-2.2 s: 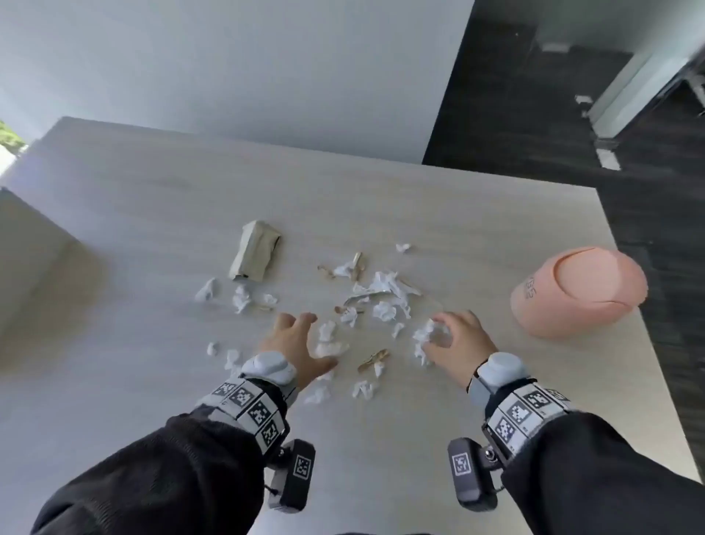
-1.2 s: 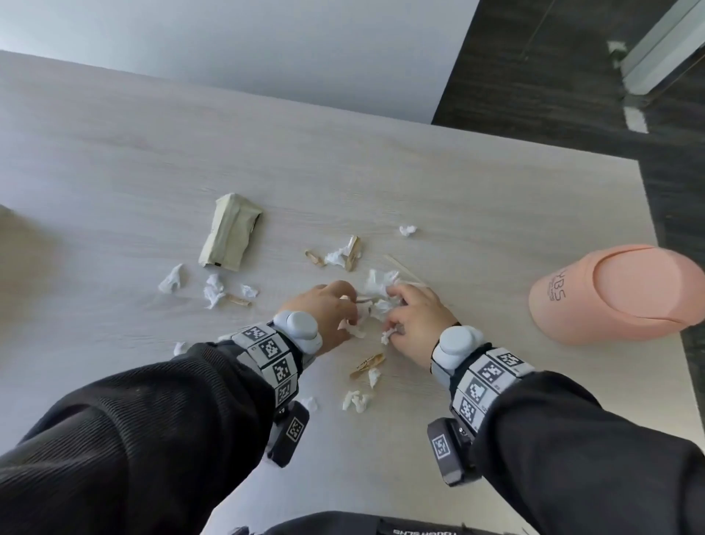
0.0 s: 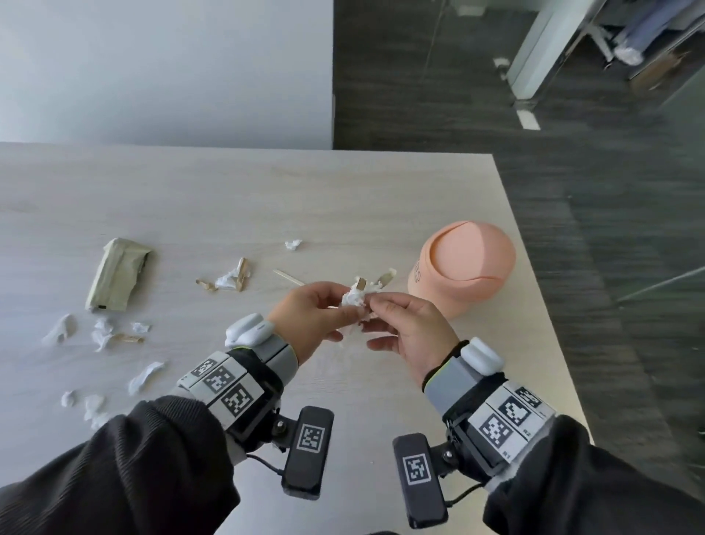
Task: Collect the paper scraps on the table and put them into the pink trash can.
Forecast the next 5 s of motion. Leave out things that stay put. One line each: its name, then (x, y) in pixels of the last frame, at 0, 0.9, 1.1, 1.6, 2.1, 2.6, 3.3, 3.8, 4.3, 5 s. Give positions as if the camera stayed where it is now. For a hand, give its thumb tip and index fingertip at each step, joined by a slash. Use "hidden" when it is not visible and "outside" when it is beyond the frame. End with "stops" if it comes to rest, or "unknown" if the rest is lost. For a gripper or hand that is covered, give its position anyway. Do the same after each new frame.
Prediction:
bunch of white paper scraps and wood chips: (359, 293) (448, 231) (449, 246) hidden hidden hidden hidden hidden hidden hidden
left hand: (363, 310)/(359, 303) (448, 243)/(435, 238) (454, 258)/(452, 253) (469, 278)/(452, 293) (354, 293)/(358, 295) (146, 392)/(122, 364) (131, 359)/(136, 337) (96, 361)/(103, 327) (58, 391)/(70, 356) (138, 374)/(112, 344)
right hand: (373, 301)/(361, 300) (471, 261)/(504, 233) (472, 261)/(508, 226) (475, 267)/(510, 230) (460, 259)/(460, 248) (327, 343)/(328, 323) (267, 361)/(267, 347) (219, 363)/(215, 347) (212, 334)/(212, 304) (257, 411)/(251, 354)

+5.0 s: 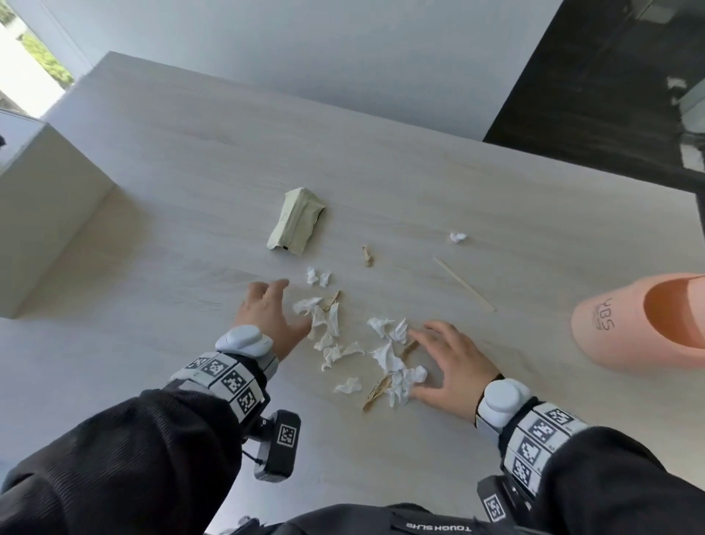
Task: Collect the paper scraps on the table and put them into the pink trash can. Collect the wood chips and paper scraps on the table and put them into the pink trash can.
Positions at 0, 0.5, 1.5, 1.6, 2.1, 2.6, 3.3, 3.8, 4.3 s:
bunch of white paper scraps: (361, 344) (372, 348) (498, 352) (549, 355) outside outside hidden hidden hidden
bunch of wood chips with paper bits: (378, 392) (378, 392) (378, 392) (378, 392) (378, 392) (378, 392) (378, 392) (378, 392) (402, 371)
left hand: (309, 318)/(287, 284) (354, 373)/(332, 297) (470, 355)/(478, 332) (511, 353)/(522, 334) (647, 340)/(638, 333) (683, 311)/(684, 301) (457, 321)/(464, 322) (368, 375)/(369, 337) (400, 383)/(408, 351)
right hand: (412, 390)/(408, 334) (407, 379)/(400, 316) (477, 342)/(494, 349) (513, 336)/(532, 345) (684, 332)/(659, 336) outside (557, 361)/(558, 368) (470, 372)/(455, 364) (421, 395)/(415, 366)

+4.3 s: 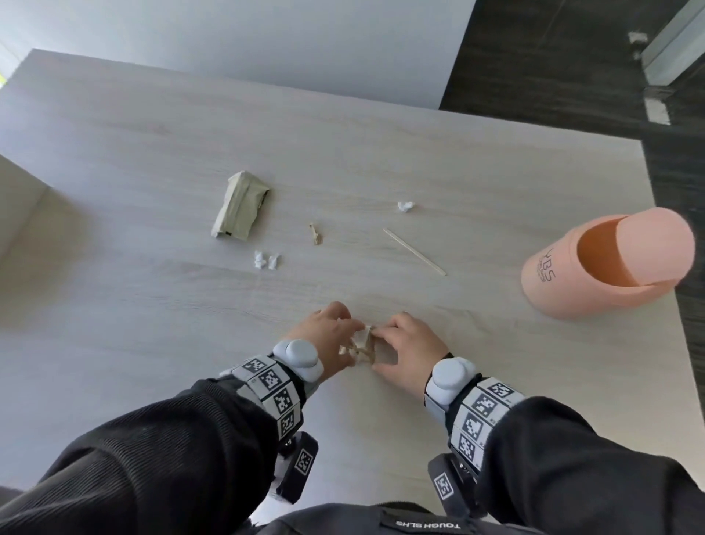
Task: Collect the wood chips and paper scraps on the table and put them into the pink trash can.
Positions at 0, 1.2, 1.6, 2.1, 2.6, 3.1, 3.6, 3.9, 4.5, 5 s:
bunch of wood chips with paper bits: (361, 345) (456, 282) (591, 247) hidden hidden hidden hidden hidden hidden hidden
small brown wood chip: (315, 234) (315, 234) (315, 234) (315, 234) (315, 234) (315, 234) (315, 234) (315, 234) (315, 234) (315, 253)
small crumpled white paper scrap: (405, 205) (405, 205) (405, 205) (405, 205) (405, 205) (405, 205) (405, 205) (405, 205) (367, 218) hidden
pair of small white paper scraps: (267, 260) (267, 260) (267, 260) (267, 260) (267, 260) (267, 260) (267, 260) (267, 260) (300, 253) hidden
left hand: (355, 356)/(363, 324) (458, 281)/(461, 283) (483, 271)/(488, 278) (450, 268)/(457, 277) (360, 285)/(362, 290) (276, 307)/(279, 307) (297, 341)/(285, 333) (298, 267)/(296, 274) (292, 251)/(300, 218) (300, 259)/(306, 259)
right hand: (374, 365)/(371, 338) (468, 283)/(465, 293) (612, 251)/(609, 255) (610, 257)/(610, 273) (464, 326)/(460, 314) (404, 351)/(401, 355) (369, 339)/(368, 339) (353, 308)/(356, 314) (377, 234)/(369, 220) (380, 293)/(372, 294)

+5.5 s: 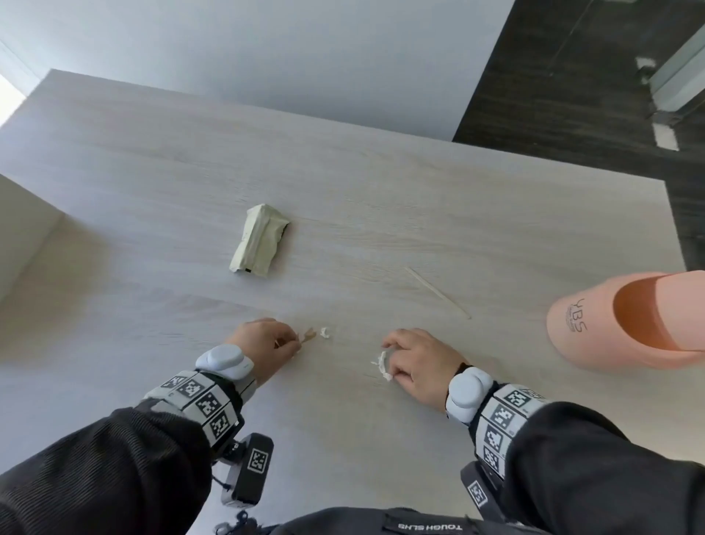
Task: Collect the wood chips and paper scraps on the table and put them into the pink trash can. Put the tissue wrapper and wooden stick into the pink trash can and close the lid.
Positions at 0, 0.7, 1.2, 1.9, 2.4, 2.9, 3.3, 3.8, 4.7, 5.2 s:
pale green tissue wrapper: (259, 239) (259, 239) (259, 239) (259, 239) (259, 239) (259, 239) (259, 239) (259, 239) (390, 307) (517, 378)
thin wooden stick: (438, 292) (438, 292) (438, 292) (438, 292) (438, 292) (438, 292) (438, 292) (438, 292) (450, 321) (586, 323)
small brown wood chip: (307, 334) (335, 339) (384, 334) (537, 352) (636, 322) hidden hidden hidden hidden hidden
small crumpled white paper scrap: hidden (376, 369) (410, 344) hidden hidden hidden hidden hidden hidden hidden
left hand: (297, 342)/(297, 346) (324, 334)/(327, 335) (373, 346)/(369, 343) (536, 359)/(541, 345) (636, 327)/(624, 322) (650, 325)/(658, 323) (441, 294)/(449, 287) (265, 255)/(231, 235) (371, 329)/(385, 310) (500, 369)/(500, 383)
right hand: (397, 372)/(397, 379) (381, 366)/(379, 369) (404, 352)/(409, 349) (552, 351)/(534, 348) (664, 380)/(641, 378) (641, 403)/(625, 401) (534, 355)/(525, 358) (448, 312)/(447, 304) (461, 339)/(439, 336) (547, 367)/(545, 377)

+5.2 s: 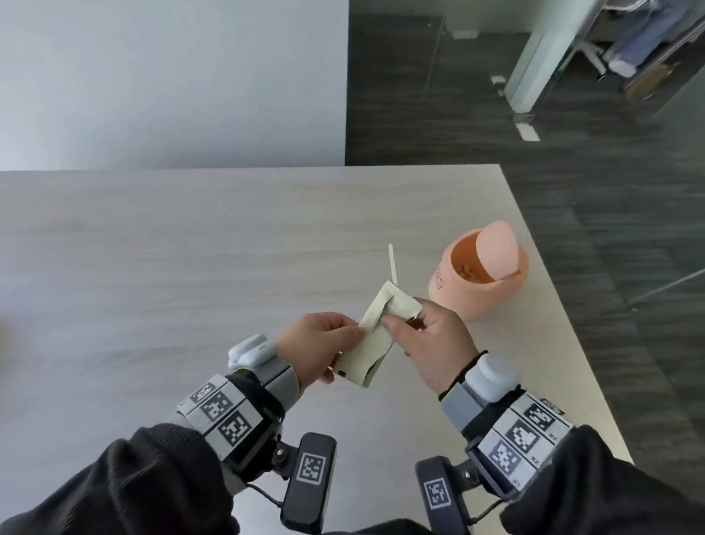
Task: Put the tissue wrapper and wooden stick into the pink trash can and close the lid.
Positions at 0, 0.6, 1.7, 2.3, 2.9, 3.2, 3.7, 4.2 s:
pale green tissue wrapper: (377, 333) (406, 340) (444, 290) (453, 254) hidden hidden hidden hidden
thin wooden stick: (393, 271) (458, 282) hidden hidden hidden hidden hidden hidden
left hand: (361, 329)/(364, 341) (399, 333)/(399, 315) (474, 258)/(454, 283) (446, 245)/(442, 230) (465, 262)/(462, 264) (468, 264)/(460, 270) (464, 275)/(458, 251) (435, 269)/(432, 249)
right hand: (385, 315)/(390, 324) (460, 341)/(436, 318) (543, 277)/(535, 302) (516, 263)/(522, 245) (515, 264)/(519, 246) (548, 238)/(522, 236) (527, 258)/(531, 233) (529, 251)/(524, 235)

